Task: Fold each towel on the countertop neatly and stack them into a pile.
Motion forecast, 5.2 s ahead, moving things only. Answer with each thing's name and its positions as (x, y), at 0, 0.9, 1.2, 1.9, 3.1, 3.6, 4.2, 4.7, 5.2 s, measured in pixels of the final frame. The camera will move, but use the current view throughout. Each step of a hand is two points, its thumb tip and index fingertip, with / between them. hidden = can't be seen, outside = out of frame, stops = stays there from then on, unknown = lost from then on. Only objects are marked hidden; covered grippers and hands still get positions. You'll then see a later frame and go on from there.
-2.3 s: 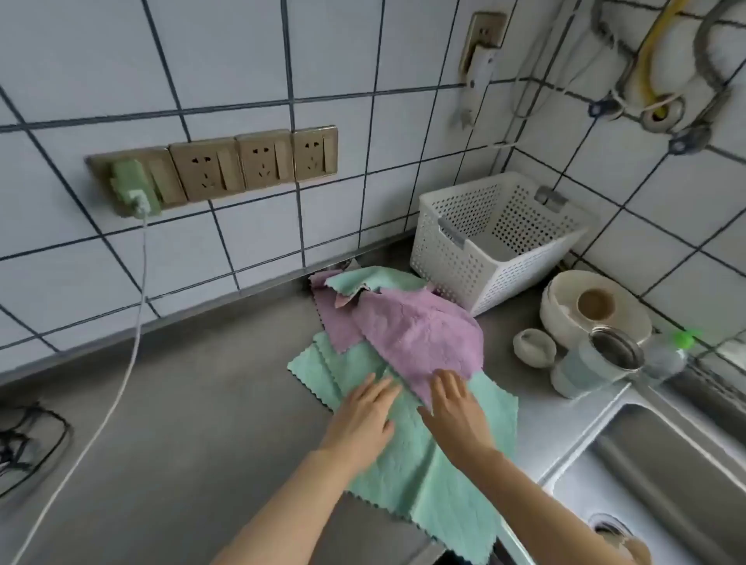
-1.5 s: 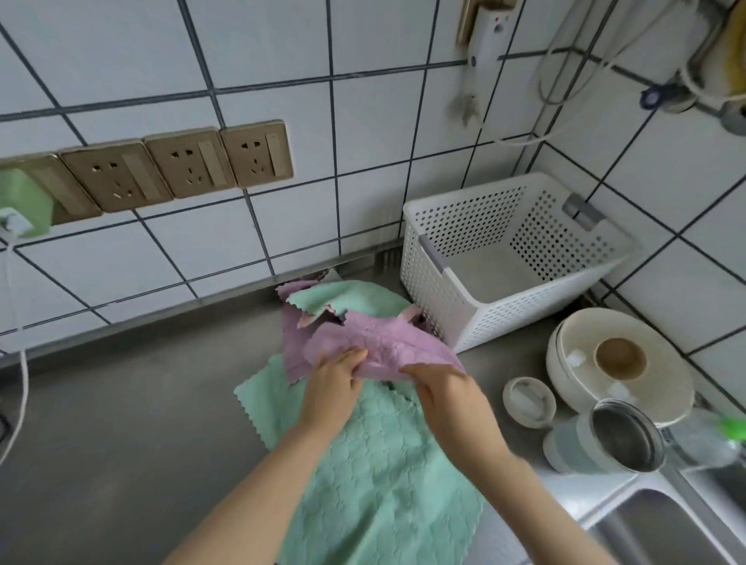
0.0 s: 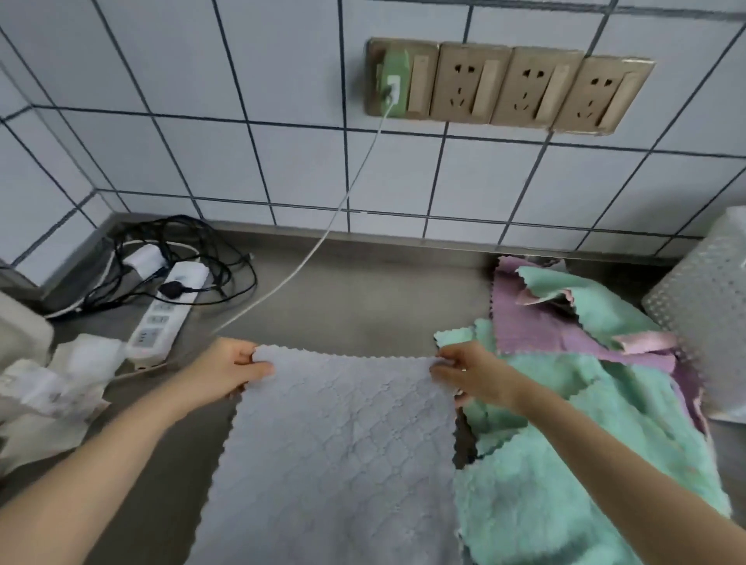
purple and grey towel: (338, 460) (337, 521) (337, 521) (310, 538) (322, 457) (309, 500) (313, 526) outside outside
left hand: (274, 368)/(250, 382) (313, 462)/(322, 435) outside/(333, 516) (202, 560)/outside (224, 409)/(220, 425) outside/(336, 511) outside/(301, 511) outside outside
right hand: (437, 368)/(447, 378) (432, 416)/(427, 392) (408, 562)/(406, 523) outside (404, 426)/(413, 430) (367, 560)/(344, 524) outside outside outside

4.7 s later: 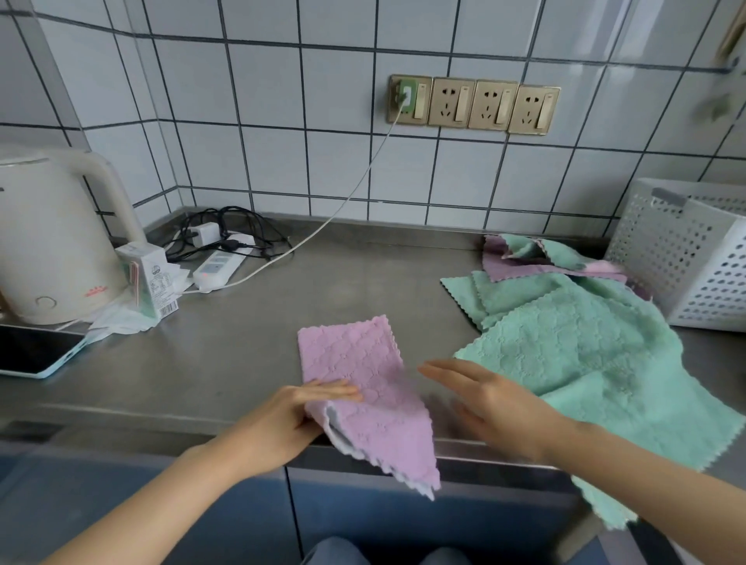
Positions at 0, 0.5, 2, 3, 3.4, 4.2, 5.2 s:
purple and grey towel: (371, 396) (359, 407) (344, 362) (295, 294) stops
green and pink towel: (594, 367) (594, 367) (594, 367) (594, 367) (594, 367) (575, 365) (466, 348)
left hand: (326, 416)/(367, 395) (302, 425)/(330, 398) (326, 371)/(312, 336) (257, 291)/(273, 283) (264, 300)/(271, 285) (545, 435)/(551, 392) (397, 227)/(405, 231)
right hand: (455, 398)/(420, 362) (408, 411)/(383, 405) (363, 365)/(363, 331) (334, 286)/(327, 272) (364, 303)/(358, 285) (597, 452)/(583, 447) (655, 194)/(656, 234)

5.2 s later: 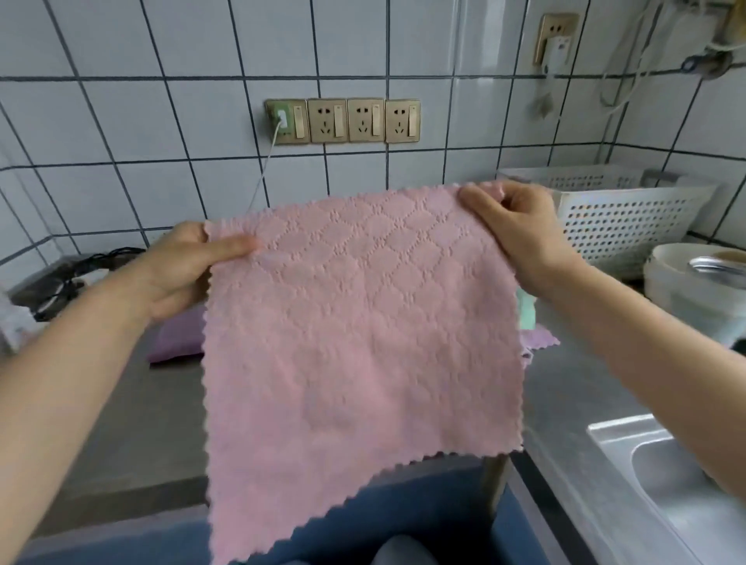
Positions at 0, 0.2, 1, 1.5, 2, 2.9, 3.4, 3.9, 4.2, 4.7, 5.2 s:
green and pink towel: (364, 344) (328, 423) (328, 389) (312, 372) (315, 375) (320, 385) (319, 379) (310, 378) (310, 378) (292, 392) (295, 401)
left hand: (257, 246)/(266, 248) (249, 323)/(219, 329) (240, 324)/(246, 312) (296, 432)/(302, 375) (252, 439)/(278, 410) (235, 373)/(218, 375) (226, 366)/(221, 370) (328, 423)/(335, 384) (258, 444)/(262, 393) (364, 430)/(361, 374) (279, 425)/(303, 416)
right hand: (460, 187)/(472, 218) (411, 297)/(419, 306) (389, 311)/(380, 297) (363, 422)/(353, 379) (414, 416)/(389, 399) (396, 342)/(411, 347) (396, 334)/(406, 347) (358, 410)/(337, 388) (404, 408)/(388, 391) (372, 423)/(367, 423) (367, 420)/(334, 375)

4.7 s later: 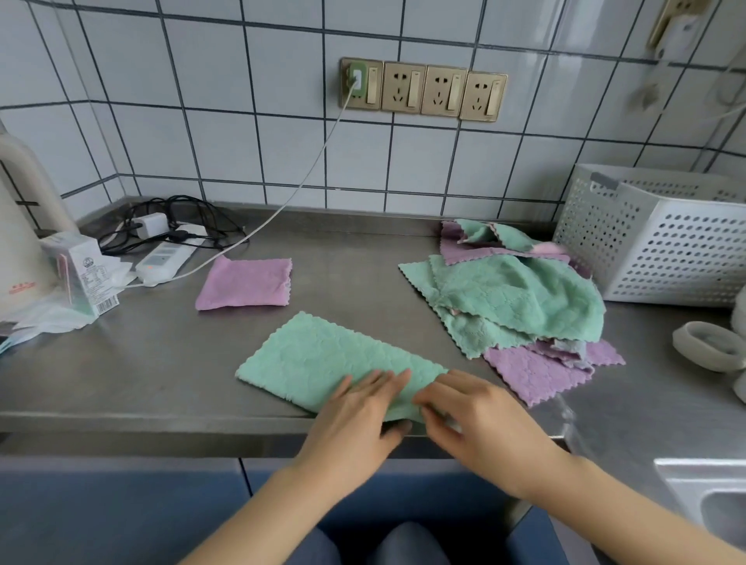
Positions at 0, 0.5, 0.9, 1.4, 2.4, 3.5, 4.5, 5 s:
green and pink towel: (344, 367) (343, 376) (315, 369) (312, 363) (313, 361) (248, 282) stops
left hand: (410, 418)/(413, 361) (325, 397)/(348, 392) (286, 373)/(295, 368) (276, 361)/(281, 358) (280, 356)/(254, 305) (218, 276)/(218, 263) (444, 297)/(453, 289) (508, 315)/(517, 280)
right hand: (424, 413)/(419, 413) (413, 409)/(385, 356) (342, 360)/(334, 355) (342, 321)/(353, 339) (351, 336)/(351, 320) (285, 278)/(293, 272) (542, 336)/(534, 315) (607, 294)/(580, 285)

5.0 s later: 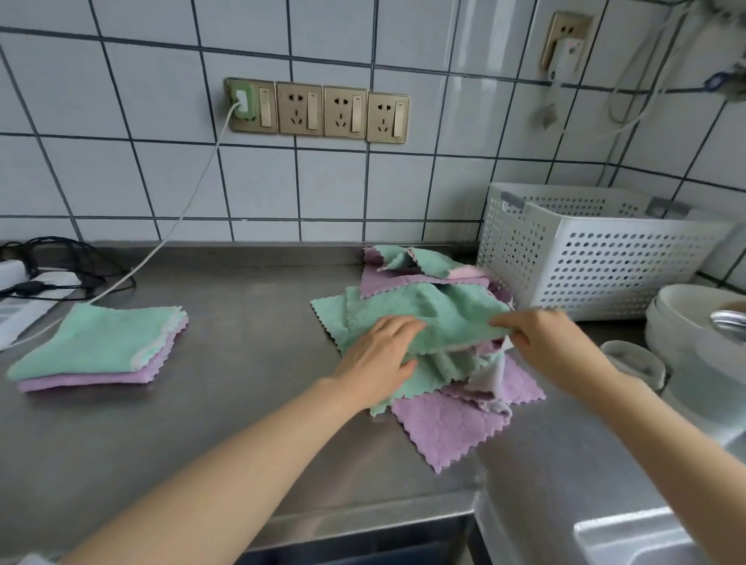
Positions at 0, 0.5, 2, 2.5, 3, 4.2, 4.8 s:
green and pink towel: (434, 317) (450, 241) (245, 429) (245, 429) (233, 470) (246, 458) (246, 458)
left hand: (417, 356)/(424, 315) (348, 248)/(362, 221) (244, 481)/(268, 415) (185, 546)/(225, 477) (71, 540)/(46, 559) (116, 421)/(97, 389) outside/(168, 492)
right hand: (516, 326)/(489, 316) (570, 194)/(540, 161) (290, 436)/(277, 416) (318, 527)/(300, 477) (399, 495)/(389, 529) (385, 386)/(397, 387) (375, 514)/(356, 481)

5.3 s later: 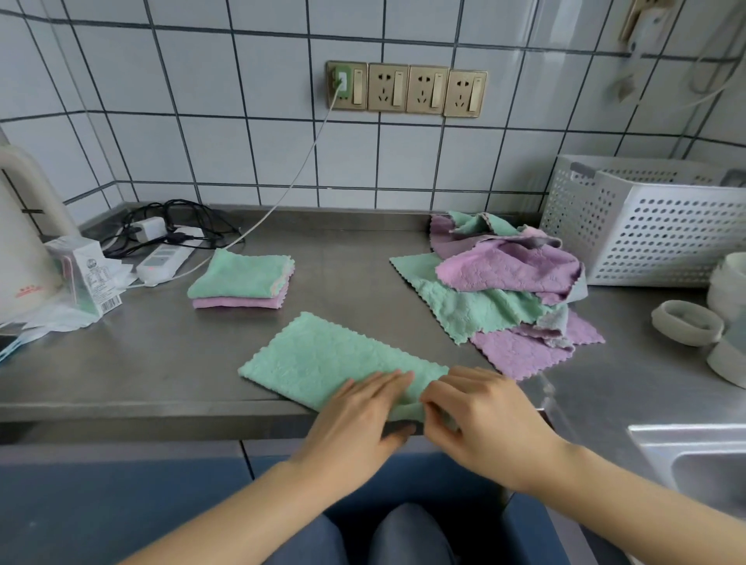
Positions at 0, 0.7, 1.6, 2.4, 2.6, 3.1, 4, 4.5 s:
green and pink towel: (347, 368) (342, 383) (327, 354) (327, 358) (328, 357) (281, 271) (253, 275) (251, 272)
left hand: (411, 422)/(416, 368) (325, 413)/(347, 395) (284, 334)/(274, 345) (294, 355)/(286, 329) (291, 354)/(299, 315) (250, 268)/(241, 239) (235, 265)/(237, 258) (283, 265)/(275, 249)
right hand: (434, 407)/(442, 418) (389, 412)/(364, 395) (373, 325)/(377, 332) (357, 334)/(358, 310) (357, 333)/(367, 317) (325, 278)/(333, 249) (281, 273)/(282, 257) (360, 284)/(359, 279)

